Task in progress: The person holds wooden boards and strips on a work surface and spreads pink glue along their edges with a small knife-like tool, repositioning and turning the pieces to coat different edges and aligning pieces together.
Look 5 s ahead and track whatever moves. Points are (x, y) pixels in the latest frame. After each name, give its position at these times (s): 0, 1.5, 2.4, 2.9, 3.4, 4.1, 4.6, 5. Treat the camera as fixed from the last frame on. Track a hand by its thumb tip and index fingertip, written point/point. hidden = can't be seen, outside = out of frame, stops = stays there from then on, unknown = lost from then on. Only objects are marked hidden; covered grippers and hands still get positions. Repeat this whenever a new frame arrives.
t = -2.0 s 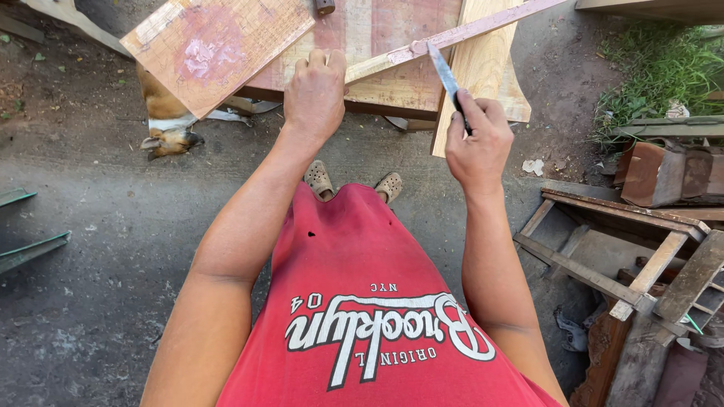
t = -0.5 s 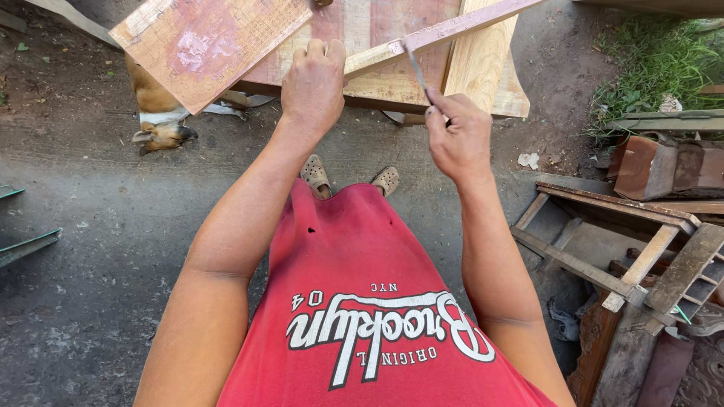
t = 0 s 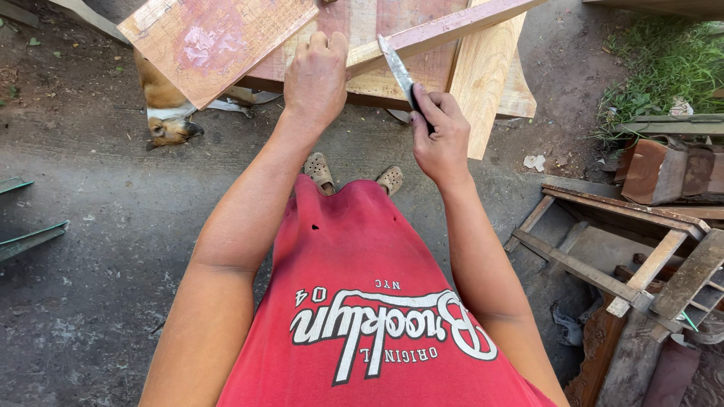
black-handled knife: (405, 81) (409, 74) (452, 66) (475, 78) (478, 72) (477, 79) (563, 68) (557, 74)
wide wooden board: (436, 34) (443, 29) (436, 32) (433, 34) (430, 34) (436, 51) (452, 53) (453, 53)
left hand: (346, 76)/(335, 56) (342, 72)/(334, 53) (343, 74)/(331, 54) (344, 74)/(330, 56) (343, 74)/(330, 55) (345, 93)/(338, 78) (350, 101)/(345, 87) (349, 101)/(342, 88)
right hand: (418, 114)/(418, 84) (421, 104)/(417, 82) (461, 98)/(464, 72) (472, 97)/(469, 73) (480, 99)/(481, 75) (488, 113)/(483, 97) (556, 93)/(562, 74) (548, 99)/(567, 77)

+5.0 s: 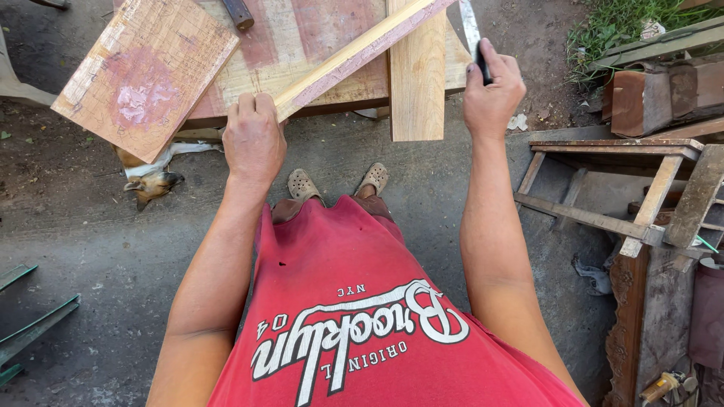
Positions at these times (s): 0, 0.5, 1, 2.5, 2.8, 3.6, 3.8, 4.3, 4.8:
black-handled knife: (474, 40) (448, 37) (461, 34) (462, 50) (483, 129) (501, 131) (485, 125) (434, 113) (369, 148)
wide wooden board: (368, 46) (352, 50) (361, 45) (310, 15) (254, 17) (363, 68) (348, 48) stops
left hand: (279, 120)/(265, 109) (272, 117)/(256, 105) (272, 117)/(257, 106) (225, 89)/(197, 84) (242, 89)/(210, 84) (389, 153)/(386, 130) (365, 185)/(351, 169) (318, 257)/(327, 258) (215, 327)/(190, 297)
right hand: (473, 66)/(484, 40) (464, 66)/(462, 45) (470, 58)/(468, 42) (480, 77)/(474, 68) (494, 151)/(487, 140) (518, 146)/(509, 139) (503, 140)/(494, 133) (456, 124)/(446, 120) (392, 156)/(382, 151)

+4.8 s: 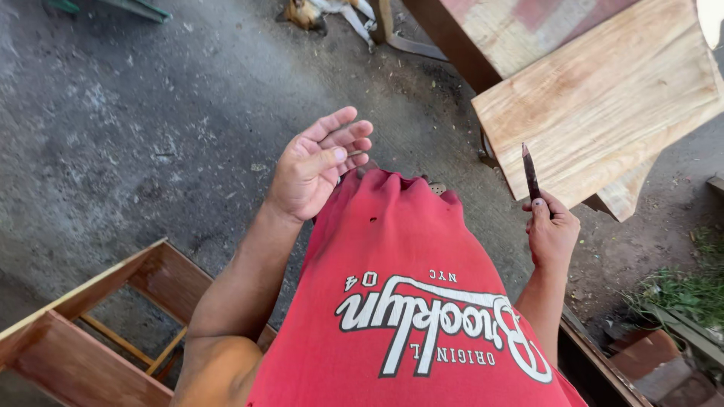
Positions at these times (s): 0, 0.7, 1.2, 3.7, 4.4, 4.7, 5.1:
black-handled knife: (531, 176) (507, 92) (456, 36) outside outside (439, 13) (541, 198)
left hand: (341, 152)/(350, 111) (321, 97)/(330, 86) (434, 138)/(437, 112) outside (391, 18)/(389, 9) (362, 45)/(363, 33) (458, 134)/(481, 109)
right hand: (540, 200)/(535, 189) (500, 124)/(497, 116) (462, 72)/(457, 55) (460, 7)/outside outside (444, 39)/(446, 26) (524, 214)/(530, 206)

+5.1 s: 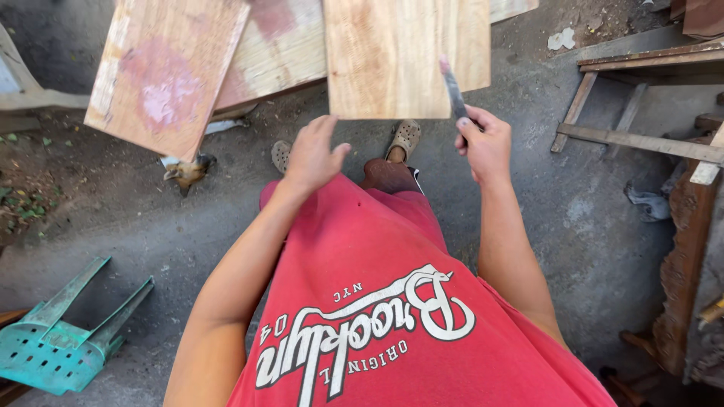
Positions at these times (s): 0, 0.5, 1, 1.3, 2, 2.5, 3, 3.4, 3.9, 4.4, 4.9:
black-handled knife: (455, 95) (540, 78) (531, 45) (502, 19) outside outside (420, 15) (442, 9) outside outside (415, 18)
wide wooden board: (390, 40) outside outside outside (393, 18) outside outside outside outside outside outside
left hand: (348, 148)/(334, 113) (403, 97)/(410, 54) (396, 102)/(399, 46) (421, 110)/(379, 50) (383, 86)/(363, 64) (373, 60)/(360, 11) (373, 61)/(364, 15) (373, 62)/(364, 15) (371, 59)/(362, 13) (367, 58)/(356, 14) (368, 51)/(354, 11)
right hand: (460, 122)/(457, 109) (550, 104)/(546, 91) (545, 76)/(537, 62) (516, 46)/(507, 34) (520, 1)/outside (471, 7)/outside (449, 27)/(438, 7) (486, 19)/(469, 4) outside outside (450, 31)/(431, 18)

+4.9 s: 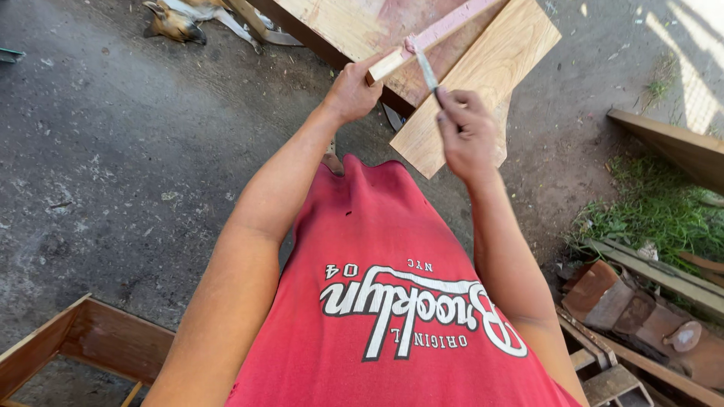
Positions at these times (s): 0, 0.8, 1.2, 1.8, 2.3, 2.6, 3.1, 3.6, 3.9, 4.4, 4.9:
black-handled knife: (430, 77) (437, 76) (415, 87) (458, 76) (414, 102) (409, 98) (416, 101) (426, 103) (461, 78) (471, 80) (460, 83)
right hand: (442, 112)/(439, 88) (450, 105)/(446, 88) (430, 123)/(426, 99) (473, 110)/(474, 84) (440, 132)/(431, 114) (420, 131)/(421, 103) (430, 133)/(426, 113) (442, 137)/(440, 115) (472, 113)/(473, 93) (477, 104)/(482, 82) (475, 110)/(472, 89)

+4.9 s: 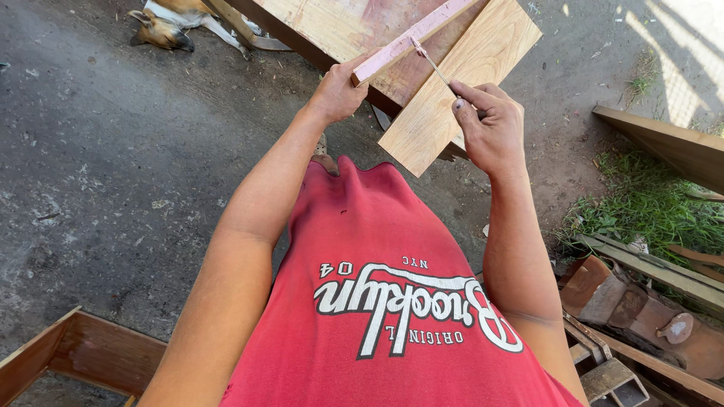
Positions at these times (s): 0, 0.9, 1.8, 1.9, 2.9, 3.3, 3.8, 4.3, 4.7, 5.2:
black-handled knife: (443, 78) (449, 70) (399, 97) (393, 109) (451, 161) (445, 159) (464, 185) (514, 273) (535, 321) (559, 320)
wide wooden board: (423, 31) (424, 32) (430, 25) (430, 26) (316, 56) (292, 28) outside (416, 32) (408, 69) (415, 77)
narrow wooden board: (462, 79) (462, 79) (462, 79) (462, 79) (462, 79) (464, 87) (478, 95) (508, 162) (530, 223) (561, 224)
left hand: (370, 80)/(387, 42) (370, 77)/(389, 42) (377, 78)/(396, 36) (376, 80)/(390, 40) (271, 107)/(265, 68) (241, 68)/(235, 25) outside (379, 99)/(425, 75) (403, 141)/(423, 128) (395, 162)/(405, 135)
right hand: (459, 105)/(455, 84) (460, 93)/(458, 74) (420, 125)/(411, 107) (421, 123)/(414, 106) (431, 172)/(442, 173) (421, 154)/(448, 153) (438, 183)/(446, 174) (481, 264)/(497, 259) (506, 303)/(525, 305) (524, 310)/(547, 298)

